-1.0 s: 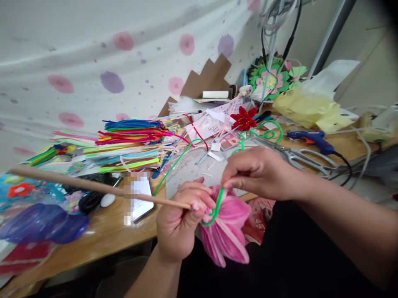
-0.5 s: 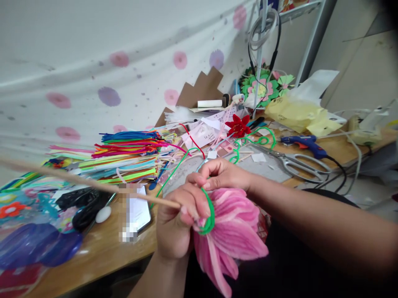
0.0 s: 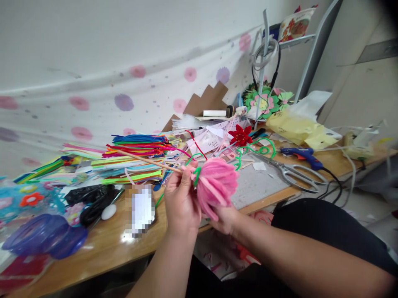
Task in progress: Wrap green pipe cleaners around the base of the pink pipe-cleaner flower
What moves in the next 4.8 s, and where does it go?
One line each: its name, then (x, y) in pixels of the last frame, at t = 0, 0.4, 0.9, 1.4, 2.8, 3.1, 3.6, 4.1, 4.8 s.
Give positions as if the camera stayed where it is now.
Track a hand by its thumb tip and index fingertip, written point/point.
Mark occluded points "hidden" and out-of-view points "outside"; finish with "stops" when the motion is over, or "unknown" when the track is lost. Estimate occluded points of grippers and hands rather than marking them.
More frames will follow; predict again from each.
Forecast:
pink pipe-cleaner flower on a wooden stick: (215, 184) (203, 184) (203, 207) (218, 235) hidden (235, 236) (224, 237) (234, 228) (220, 164)
green pipe cleaner: (197, 175) (193, 200) (203, 204) (210, 215) (221, 217) (228, 217) (223, 211) (227, 209) (208, 185)
left hand: (190, 168)/(191, 168) (191, 174)/(190, 174) (194, 192)/(194, 194) (203, 204)/(204, 209) unknown
right hand: (197, 186)/(194, 194) (195, 210)/(199, 216) (217, 205)/(212, 210) (220, 200)/(214, 205) (224, 210)/(229, 214) (233, 212)/(224, 212) (233, 208)/(229, 207) (232, 206)/(225, 205) (221, 195)/(226, 199)

